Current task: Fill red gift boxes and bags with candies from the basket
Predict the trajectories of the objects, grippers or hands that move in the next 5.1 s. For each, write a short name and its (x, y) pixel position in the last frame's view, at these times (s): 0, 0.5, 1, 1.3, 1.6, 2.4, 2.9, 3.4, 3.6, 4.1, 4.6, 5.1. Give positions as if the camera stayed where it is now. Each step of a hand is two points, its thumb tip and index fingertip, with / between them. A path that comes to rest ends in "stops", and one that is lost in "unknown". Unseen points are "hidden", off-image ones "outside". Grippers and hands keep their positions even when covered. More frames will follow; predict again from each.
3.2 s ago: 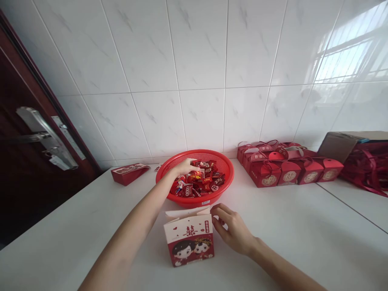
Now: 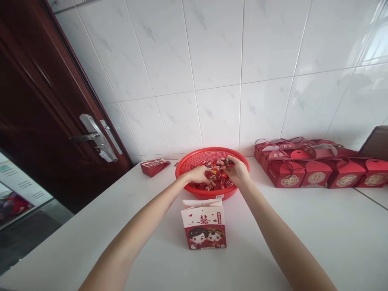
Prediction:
handful of wrapped candies: (228, 163) (225, 164) (224, 165) (223, 165) (222, 166) (221, 167) (221, 169) (223, 170) (224, 169) stops
red polka-dot candy packet: hidden hidden hidden hidden hidden (209, 159) (213, 160) (217, 161) (219, 161) (221, 158) stops
left hand: (210, 185)/(213, 183) (208, 171)/(206, 167) (208, 161)/(206, 165) (208, 168)/(210, 166) (207, 168)/(210, 158) (212, 163)/(211, 161) (216, 167)/(217, 161) (218, 168)/(220, 162) (215, 163)/(217, 158) (200, 167)/(198, 165) (205, 171)/(203, 171) (207, 163)/(206, 161)
right hand: (225, 155)/(229, 157) (224, 157)/(227, 158) (222, 158)/(224, 158) (221, 158)/(223, 159) (218, 159)/(222, 157) (215, 160)/(218, 160) (216, 160)/(218, 159) (215, 162)/(219, 159) (217, 159)/(221, 158) (223, 154)/(227, 156) (220, 156)/(224, 157) (219, 157)/(225, 159)

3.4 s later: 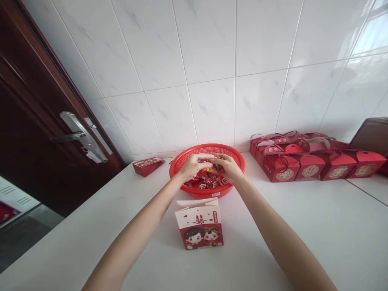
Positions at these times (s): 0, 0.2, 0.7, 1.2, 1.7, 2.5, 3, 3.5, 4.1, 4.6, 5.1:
cartoon couple gift box: (200, 226) (200, 226) (200, 226) (200, 226) (200, 226) (200, 226) (200, 226) (200, 226) (200, 226) (201, 228) (213, 222)
handful of wrapped candies: (218, 167) (219, 166) (223, 163) (222, 164) (222, 164) (214, 164) (204, 175) (198, 187) (204, 196) (204, 195) (204, 185)
red polka-dot candy packet: (213, 158) (214, 158) (216, 155) (216, 155) (217, 154) (203, 158) (186, 178) (176, 194) (180, 221) (181, 216) (194, 212)
bunch of red snack packets: hidden hidden hidden (193, 166) (193, 158) (190, 161) (171, 180) (165, 201) (165, 225) (168, 225) (183, 215)
left hand: (214, 165)/(216, 159) (210, 160)/(212, 156) (195, 165)/(193, 163) (201, 169)/(199, 168) (202, 161)/(201, 159) (196, 158)/(197, 152) (179, 186)/(176, 171) (183, 193)/(184, 184) (184, 222)/(184, 220) (185, 223)/(190, 207) (199, 214)/(199, 208)
right hand: (210, 160)/(214, 156) (212, 157)/(217, 155) (218, 151)/(222, 153) (215, 153)/(219, 154) (214, 155)/(220, 156) (202, 160)/(207, 158) (185, 183)/(188, 179) (185, 202)/(179, 195) (198, 204)/(193, 206) (203, 202)/(199, 206) (201, 191)/(202, 194)

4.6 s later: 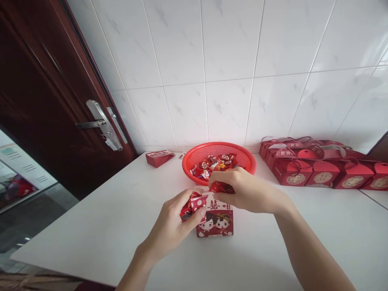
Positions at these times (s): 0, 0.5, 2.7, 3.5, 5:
cartoon couple gift box: (215, 217) (225, 214) (227, 214) (226, 215) (226, 212)
handful of wrapped candies: (221, 187) (220, 178) hidden hidden hidden
red polka-dot candy packet: (198, 204) (209, 202) hidden hidden hidden
bunch of red snack packets: (187, 210) (198, 203) (199, 199) (201, 200) hidden
left hand: (202, 210)/(206, 197) (214, 204)/(214, 199) (213, 197)/(206, 206) (197, 175)/(214, 181) (215, 194)/(213, 200)
right hand: (220, 193)/(216, 196) (217, 183)/(218, 186) unknown

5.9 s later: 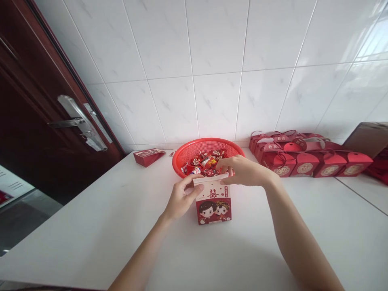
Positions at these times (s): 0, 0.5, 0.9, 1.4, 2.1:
cartoon couple gift box: (213, 200) (213, 203) (214, 205) (213, 206) (214, 209)
left hand: (205, 185)/(204, 178) (202, 182)/(201, 178) (203, 189)/(200, 178) (203, 190)/(202, 189) (200, 189)/(200, 201)
right hand: (222, 182)/(218, 175) (223, 179)/(220, 177) (223, 182)/(223, 181) (219, 179)/(225, 185) (219, 186)/(224, 190)

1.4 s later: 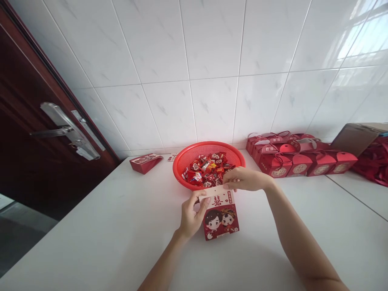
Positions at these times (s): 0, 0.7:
left hand: (208, 199)/(206, 196) (205, 197)/(205, 209)

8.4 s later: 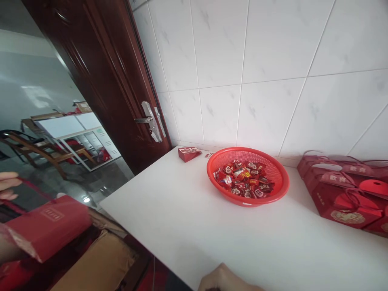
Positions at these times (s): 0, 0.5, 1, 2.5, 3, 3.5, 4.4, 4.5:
red gift box with ribbon handle: hidden hidden (93, 211) (197, 180) stops
red floral gift bag: hidden hidden hidden hidden hidden (133, 180) (229, 226) (224, 228)

